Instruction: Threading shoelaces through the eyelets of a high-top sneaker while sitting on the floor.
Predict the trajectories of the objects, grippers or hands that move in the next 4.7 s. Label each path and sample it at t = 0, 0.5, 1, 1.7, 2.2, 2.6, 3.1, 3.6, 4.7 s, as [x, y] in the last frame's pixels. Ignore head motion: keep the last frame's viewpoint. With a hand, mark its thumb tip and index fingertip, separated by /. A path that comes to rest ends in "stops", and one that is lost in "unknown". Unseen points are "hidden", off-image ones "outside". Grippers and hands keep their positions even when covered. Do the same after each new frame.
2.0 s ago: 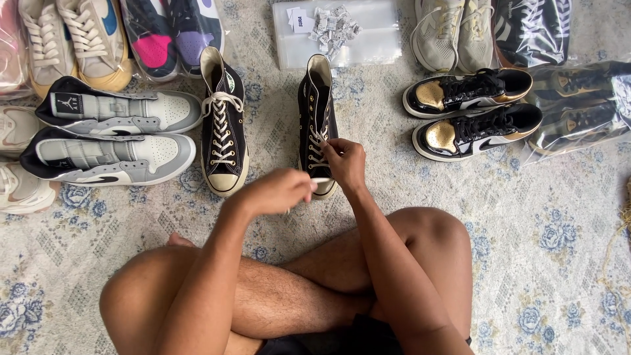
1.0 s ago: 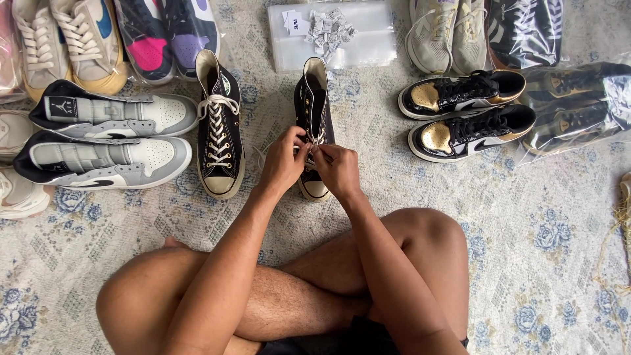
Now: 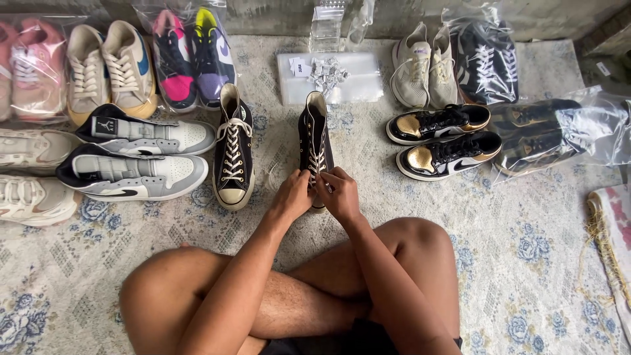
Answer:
white shoelace: [317, 166] [314, 174] [315, 173] [310, 169] [306, 160] [306, 155] [306, 161] [310, 156] [306, 163]
left hand: [316, 189]/[310, 183] [296, 192]/[295, 165] [319, 201]/[319, 179] [284, 214]/[282, 207] [295, 165]/[293, 161] [297, 170]/[294, 170] [282, 156]/[282, 161] [225, 120]/[234, 117] [287, 188]/[277, 183]
right hand: [317, 177]/[318, 178] [309, 194]/[310, 196] [338, 179]/[332, 191] [328, 158]/[327, 176] [303, 160]/[308, 164] [301, 159]/[304, 161] [321, 150]/[318, 159] [386, 135]/[373, 139] [319, 175]/[323, 185]

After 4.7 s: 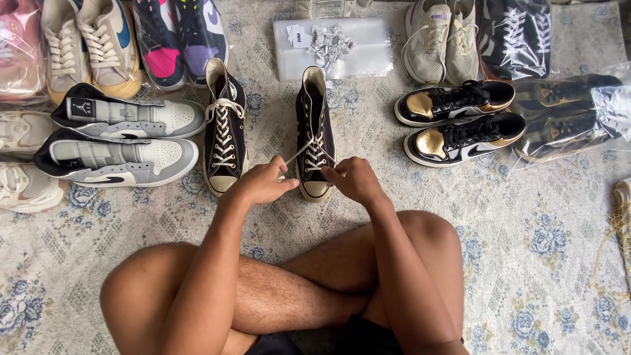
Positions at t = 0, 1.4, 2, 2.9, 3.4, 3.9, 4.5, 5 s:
left hand: [293, 183]/[283, 176] [314, 184]/[311, 187] [317, 201]/[312, 205] [311, 177]/[313, 176] [313, 177]/[311, 176] [310, 177]/[307, 179] [306, 177]/[304, 177] [308, 180]/[304, 183]
right hand: [328, 170]/[332, 180] [318, 181]/[319, 181] [315, 189]/[315, 187] [308, 190]/[312, 193] [312, 166]/[318, 158] [307, 165]/[312, 151] stops

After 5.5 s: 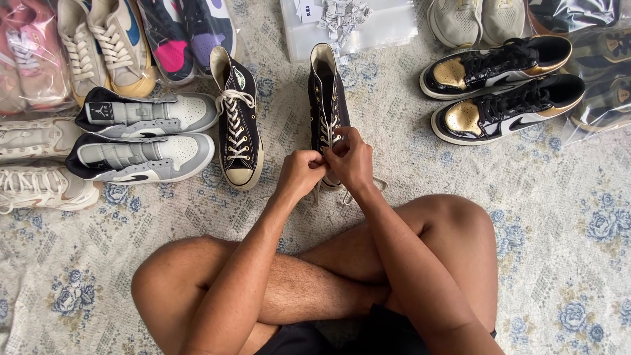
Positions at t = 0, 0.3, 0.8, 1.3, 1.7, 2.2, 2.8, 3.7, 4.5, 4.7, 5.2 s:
white shoelace: [328, 139] [329, 139] [327, 140] [331, 138] [331, 143] [332, 154] [334, 162] [335, 146] [338, 146] [335, 142] [335, 136]
left hand: [328, 167]/[326, 167] [325, 172]/[324, 171] [320, 144]/[319, 147] [326, 138]/[330, 142] [317, 136]/[323, 140] [308, 140]/[315, 147] [208, 126]/[218, 130] [312, 184]/[316, 192] [328, 203]/[318, 207] [318, 179]/[309, 186] [332, 153]/[325, 155]
right hand: [327, 152]/[336, 134] [328, 152]/[335, 133] [325, 152]/[329, 139] [323, 158]/[324, 155] [328, 163]/[329, 160] [344, 161]/[346, 164] [468, 131]/[450, 140] [356, 169]/[356, 169] [336, 194]/[339, 195] [337, 190]/[342, 191] [335, 148]/[340, 151]

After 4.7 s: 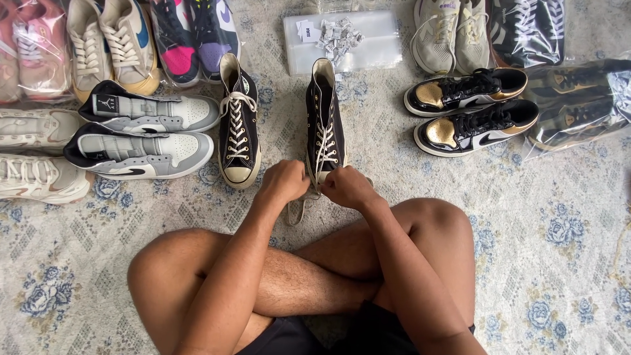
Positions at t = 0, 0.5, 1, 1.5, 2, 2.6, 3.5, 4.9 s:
left hand: [306, 182]/[298, 188] [321, 158]/[314, 160] [324, 174]/[322, 178] [326, 142]/[326, 146] [326, 151]/[327, 153] [322, 149]/[322, 150] [286, 125]/[289, 131] [310, 185]/[291, 188]
right hand: [325, 190]/[329, 192] [325, 152]/[329, 156] [323, 151]/[325, 154] [323, 156]/[324, 161] [325, 143]/[329, 149] [324, 153]/[323, 155] [365, 136]/[358, 140] [343, 167]/[356, 181]

